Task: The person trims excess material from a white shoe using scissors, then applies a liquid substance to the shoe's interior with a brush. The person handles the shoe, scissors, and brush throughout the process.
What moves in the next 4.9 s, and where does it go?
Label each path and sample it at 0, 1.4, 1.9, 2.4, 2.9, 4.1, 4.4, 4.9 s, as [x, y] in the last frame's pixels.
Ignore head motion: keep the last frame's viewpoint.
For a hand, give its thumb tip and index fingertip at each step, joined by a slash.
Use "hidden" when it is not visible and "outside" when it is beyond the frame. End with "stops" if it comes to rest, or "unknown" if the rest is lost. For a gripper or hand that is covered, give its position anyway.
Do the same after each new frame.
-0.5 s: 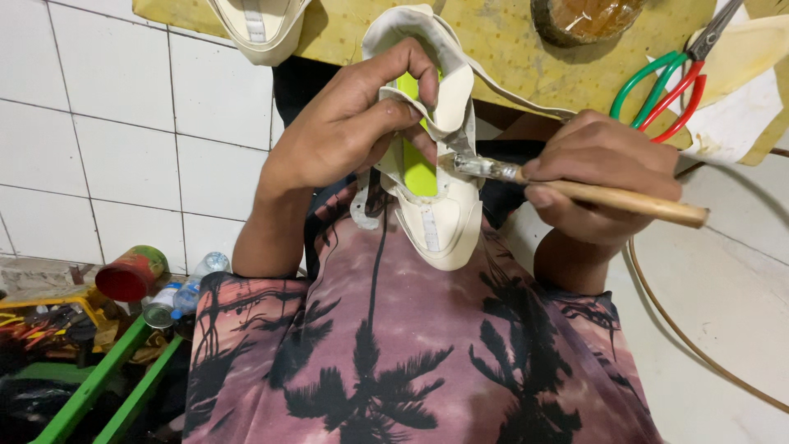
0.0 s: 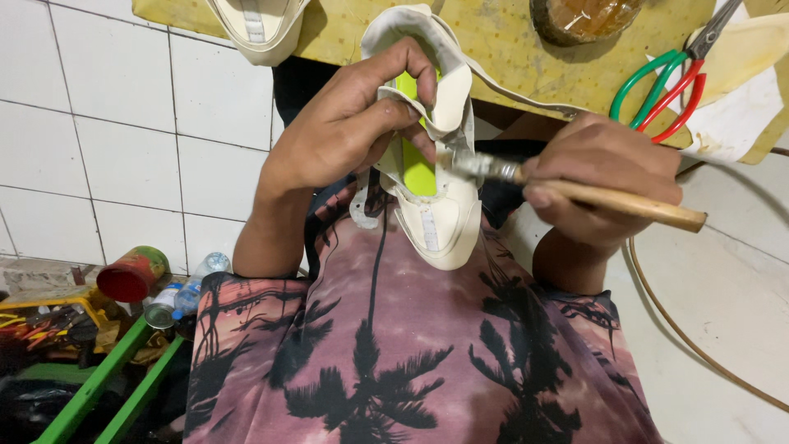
white shoe with green insole: [428, 139] [481, 62] [454, 55] [469, 56] [471, 62] [471, 61] [468, 61] [472, 66]
wooden-handled brush: [573, 191] [669, 84] [640, 49] [668, 61] [684, 58] [676, 85] [668, 108] [557, 140]
left hand: [413, 110]/[429, 106] [453, 125]/[462, 100] [433, 96]/[458, 61] [459, 134]/[481, 63] [456, 147]/[477, 67] [453, 135]/[451, 64] [447, 142]/[453, 58] [451, 146]/[466, 76]
right hand: [520, 185]/[528, 175] [621, 103]/[685, 55] [632, 50]/[650, 9] [661, 50]/[660, 41] [680, 43]/[664, 36] [695, 81]/[666, 76] [704, 114]/[681, 98] [539, 131]/[548, 120]

